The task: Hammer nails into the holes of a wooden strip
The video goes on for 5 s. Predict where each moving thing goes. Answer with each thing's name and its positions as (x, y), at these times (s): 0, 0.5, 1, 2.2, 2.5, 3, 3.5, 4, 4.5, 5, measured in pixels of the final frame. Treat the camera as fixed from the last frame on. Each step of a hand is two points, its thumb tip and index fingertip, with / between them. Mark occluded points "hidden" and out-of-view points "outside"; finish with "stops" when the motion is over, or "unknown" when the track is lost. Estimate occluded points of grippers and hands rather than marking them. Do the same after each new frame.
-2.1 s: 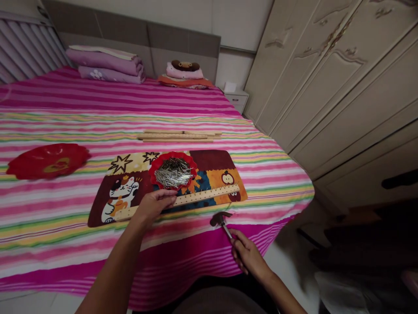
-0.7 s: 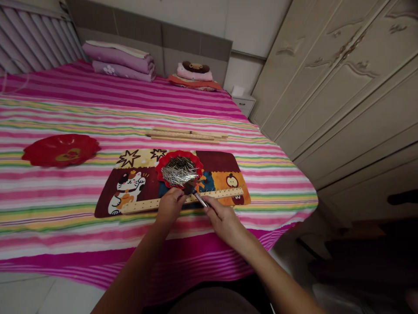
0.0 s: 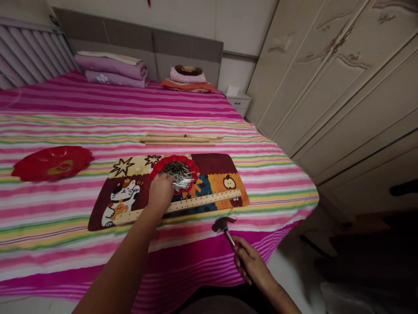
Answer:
claw hammer: (229, 237) (229, 238) (229, 238) (224, 240) (204, 215) (197, 218) (231, 239) stops
small metal nail: hidden (171, 181) (171, 200) (176, 202) (177, 202) (177, 204) hidden hidden hidden hidden
left hand: (172, 184)/(176, 184) (169, 185)/(173, 183) (172, 201)/(172, 197) (177, 202)/(178, 203) (177, 202)/(179, 204) (176, 203)/(178, 206) (171, 193)/(173, 191) (180, 184)/(180, 185) (160, 199)/(162, 195) (167, 202)/(166, 200)
right hand: (234, 245)/(229, 237) (233, 244)/(229, 236) (233, 245)/(228, 236) (228, 247)/(223, 238) (211, 227)/(203, 217) (204, 228)/(196, 216) (235, 246)/(229, 239) stops

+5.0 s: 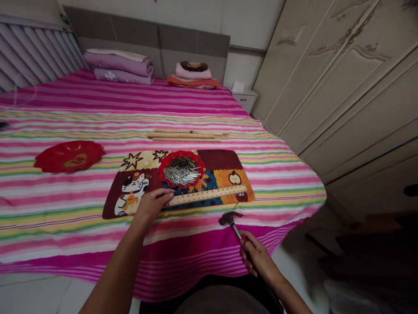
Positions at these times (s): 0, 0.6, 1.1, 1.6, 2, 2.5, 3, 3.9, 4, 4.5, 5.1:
claw hammer: (236, 231) (236, 232) (207, 208) (205, 216) (235, 233) (234, 233) (234, 234) (234, 235) (230, 235) (184, 199) (228, 234)
left hand: (175, 194)/(173, 192) (178, 195)/(177, 193) (178, 196)/(179, 199) (178, 198)/(179, 199) (172, 177)/(171, 179) (173, 175)/(170, 179) (168, 196)/(165, 196) (171, 197)/(171, 197) (171, 198)/(171, 198) (170, 199)/(171, 200) (165, 188)/(167, 187)
right hand: (240, 238)/(236, 231) (240, 238)/(236, 231) (214, 219)/(205, 209) (214, 226)/(204, 215) (240, 241)/(234, 234) (239, 240)/(233, 234) (239, 241)/(233, 233) (238, 242)/(233, 234) (234, 243)/(228, 233) (191, 208)/(183, 198) (233, 243)/(226, 235)

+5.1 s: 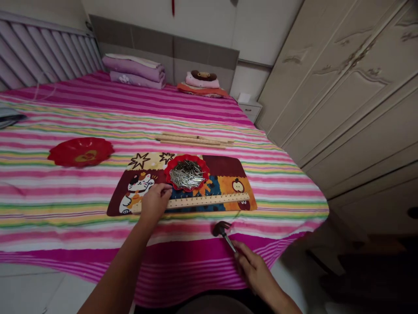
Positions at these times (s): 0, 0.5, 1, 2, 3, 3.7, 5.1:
claw hammer: (229, 242) (236, 243) (235, 242) (235, 242) (211, 226) (204, 229) (236, 241)
wooden strip with holes: (192, 201) (192, 201) (192, 201) (192, 201) (192, 201) (189, 202) (212, 198)
small metal nail: hidden hidden (182, 177) (166, 196) (172, 200) hidden hidden
left hand: (170, 190)/(172, 189) (180, 179)/(180, 183) (182, 178)/(181, 181) (166, 197)/(166, 195) (171, 201)/(172, 202) (168, 205)/(167, 198) (184, 174)/(184, 176)
right hand: (234, 251)/(227, 242) (240, 249)/(235, 243) (240, 248)/(234, 242) (240, 250)/(235, 242) (217, 236)/(209, 225) (213, 240)/(204, 228) (241, 247)/(234, 242)

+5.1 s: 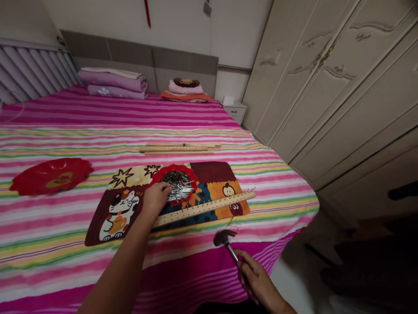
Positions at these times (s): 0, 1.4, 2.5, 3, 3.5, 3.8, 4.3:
claw hammer: (232, 251) (232, 251) (207, 236) (231, 249) stops
small metal nail: (170, 187) (177, 209) (179, 212) hidden hidden hidden hidden
small metal nail: hidden hidden hidden hidden (163, 195) (170, 212) (171, 212)
left hand: (171, 187)/(171, 188) (178, 210)/(178, 210) (177, 213)/(179, 213) (171, 189)/(167, 193) (166, 197)/(164, 196) (171, 213)/(169, 214) (171, 214)/(171, 214)
right hand: (237, 258)/(231, 252) (237, 259)/(231, 250) (214, 246)/(205, 236) (236, 256)/(231, 248) stops

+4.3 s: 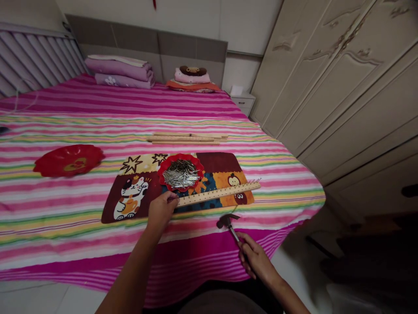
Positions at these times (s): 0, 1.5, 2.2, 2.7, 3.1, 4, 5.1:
claw hammer: (234, 234) (234, 234) (234, 235) (234, 234) (210, 222) (224, 226) (234, 233)
small metal nail: hidden hidden (166, 190) (172, 199) (170, 201) hidden hidden
left hand: (177, 199)/(178, 200) (171, 180)/(168, 182) (168, 190)/(167, 190) (171, 199)/(172, 198) (170, 201)/(172, 203) (153, 198)/(154, 195) (171, 179)/(171, 182)
right hand: (238, 240)/(234, 234) (239, 240)/(234, 234) (238, 240)/(234, 234) (238, 240)/(234, 234) (216, 232)/(208, 223) (228, 237)/(224, 228) (238, 239)/(234, 233)

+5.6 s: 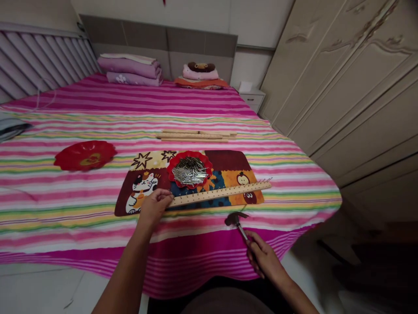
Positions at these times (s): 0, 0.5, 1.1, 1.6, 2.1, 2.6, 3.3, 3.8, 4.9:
claw hammer: (242, 232) (243, 232) (190, 202) (218, 226) (240, 232) (240, 231) (240, 231) (240, 231) (222, 231)
small metal nail: hidden hidden hidden hidden hidden (180, 174) (169, 188) (165, 191) (168, 200)
left hand: (174, 196)/(170, 195) (174, 198)/(172, 199) (173, 201)/(173, 202) (169, 199)/(172, 197) (184, 178)/(184, 181) (182, 175)/(179, 177) (172, 190)/(168, 187) (165, 191)/(162, 190) (167, 200)/(167, 200)
right hand: (247, 239)/(242, 232) (247, 239)/(242, 233) (197, 210)/(189, 201) (225, 235)/(216, 227) (244, 236)/(239, 232) (244, 237)/(239, 231) (245, 237)/(240, 230) (244, 237)/(240, 231) (228, 240)/(221, 230)

